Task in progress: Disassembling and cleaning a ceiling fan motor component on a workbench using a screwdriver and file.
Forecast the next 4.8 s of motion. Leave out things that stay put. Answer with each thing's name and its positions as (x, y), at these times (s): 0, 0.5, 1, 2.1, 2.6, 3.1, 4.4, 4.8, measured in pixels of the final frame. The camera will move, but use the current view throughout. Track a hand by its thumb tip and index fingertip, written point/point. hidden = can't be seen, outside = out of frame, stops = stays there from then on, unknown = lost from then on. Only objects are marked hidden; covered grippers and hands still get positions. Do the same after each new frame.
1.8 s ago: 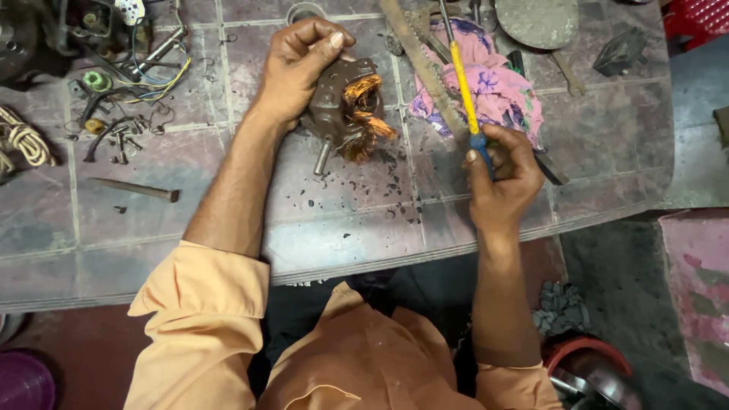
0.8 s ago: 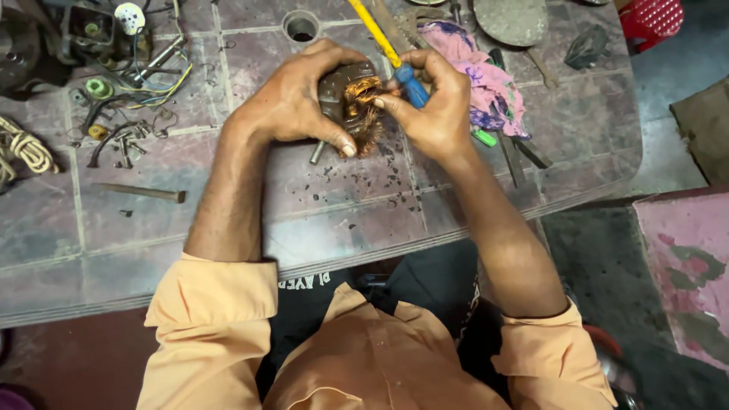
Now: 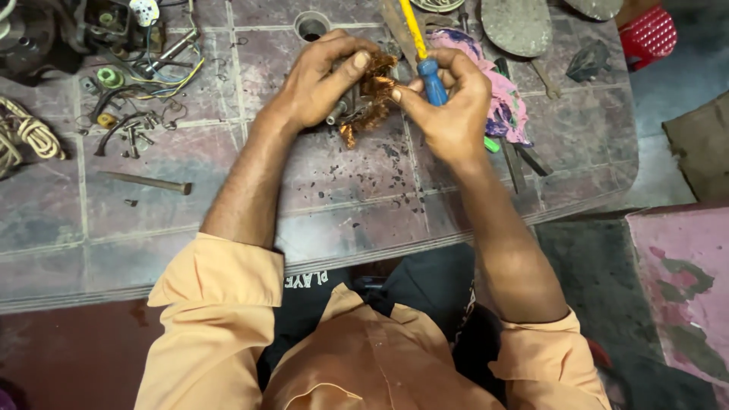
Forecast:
fan motor with copper windings: (362, 97) (361, 99) (364, 107) (366, 104) (373, 73) (379, 76) (364, 86) (368, 86)
yellow screwdriver with blue handle: (420, 48) (411, 53) (411, 25) (405, 24) (491, 30) (436, 69) (441, 73) (441, 73)
left hand: (368, 62)/(374, 50) (354, 54)/(377, 57) (375, 75)/(379, 56) (378, 65)/(374, 50) (376, 38)/(351, 27) (372, 54)/(359, 22) (361, 79)/(362, 38) (362, 76)/(365, 36)
right hand: (398, 90)/(422, 58) (400, 92)/(417, 67) (392, 70)/(405, 45) (391, 66)/(410, 51) (456, 48)/(461, 52) (453, 101)/(457, 70) (364, 136)/(381, 127) (374, 133)/(400, 124)

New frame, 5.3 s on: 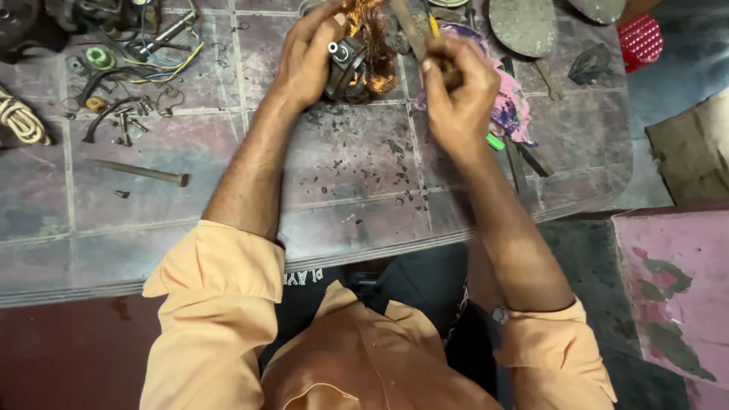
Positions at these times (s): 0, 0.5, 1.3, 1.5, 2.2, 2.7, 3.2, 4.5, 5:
fan motor with copper windings: (359, 55) (351, 51) (340, 46) (340, 46) (379, 48) (382, 44) (375, 56) stops
left hand: (336, 20)/(344, 2) (325, 14)/outside outside (285, 28)/(275, 0) (384, 80)/(351, 11) (363, 49)/(364, 8) (358, 23)/(352, 13) (327, 4)/(311, 19) (335, 16)/(320, 10)
right hand: (432, 57)/(433, 52) (434, 31)/(430, 33) (441, 39)/(442, 32) (431, 45)/(432, 42) (370, 103)/(416, 13) (375, 92)/(432, 5) (389, 72)/(418, 20) (441, 34)/(443, 31) (442, 39)/(471, 10)

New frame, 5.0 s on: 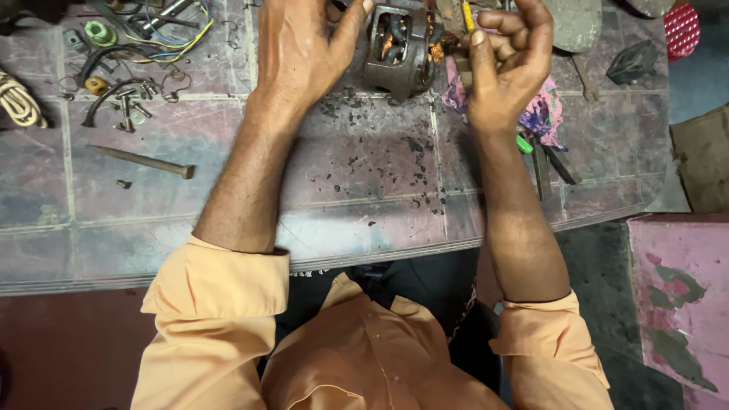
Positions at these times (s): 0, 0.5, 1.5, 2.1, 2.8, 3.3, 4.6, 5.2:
fan motor with copper windings: (399, 48) (399, 48) (399, 48) (407, 47) (401, 58) (401, 58) (399, 59) (377, 56)
left hand: (362, 3)/outside (368, 14)/(341, 25) (379, 14)/(362, 5) (431, 88)/outside (402, 112)/(398, 5) (399, 119)/(401, 10) (385, 120)/outside (355, 117)/outside
right hand: (482, 32)/(521, 1) (491, 30)/(493, 28) (485, 31)/(495, 23) (477, 42)/(483, 24) (442, 79)/(454, 26) (425, 81)/(449, 25) (438, 77)/(468, 15) (409, 93)/(438, 21)

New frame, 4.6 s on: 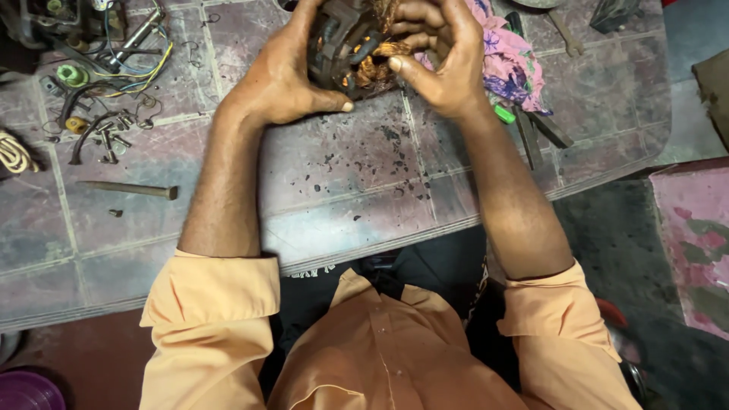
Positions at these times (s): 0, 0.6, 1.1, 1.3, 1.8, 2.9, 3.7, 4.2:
fan motor with copper windings: (353, 48) (330, 49) (336, 44) (358, 40) (359, 42) (375, 49) (368, 46) (359, 66)
left hand: (350, 111)/outside (319, 113)/outside (315, 19)/outside (337, 22)/(308, 11) (301, 4)/outside (404, 65)/outside (373, 46)/outside (342, 43)/outside
right hand: (394, 59)/outside (370, 80)/(383, 2) (363, 79)/(376, 5) (405, 20)/outside (403, 26)/(409, 0) (391, 46)/outside (387, 55)/outside (372, 88)/(373, 11)

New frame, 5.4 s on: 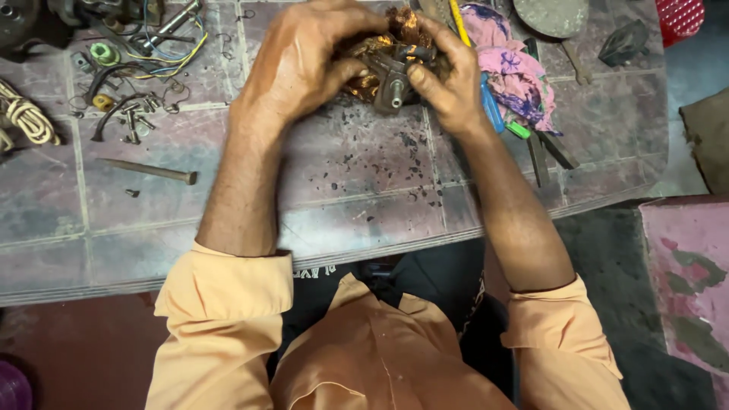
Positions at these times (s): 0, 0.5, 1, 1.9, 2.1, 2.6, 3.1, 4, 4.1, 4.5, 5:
fan motor with copper windings: (390, 66) (384, 68) (382, 73) (386, 73) (388, 67) (383, 94) (379, 89) (376, 76) (375, 73) (373, 68) (369, 74)
left hand: (361, 68)/(377, 24) (361, 43)/(367, 30) (364, 40)/(373, 30) (375, 30)/(386, 16) (375, 25)/(386, 23) (386, 50)/(382, 43) (381, 43)/(373, 45) (375, 24)/(366, 29) (381, 24)/(370, 29) (375, 17)/(366, 20) (375, 23)/(366, 22)
right hand: (412, 73)/(419, 20) (403, 89)/(407, 18) (391, 109)/(401, 27) (385, 94)/outside (386, 100)/outside (376, 132)/(418, 11) (374, 134)/(410, 9) (702, 132)/(705, 111) (683, 127)/(682, 110) (514, 73)/(505, 33) (491, 67)/(496, 63)

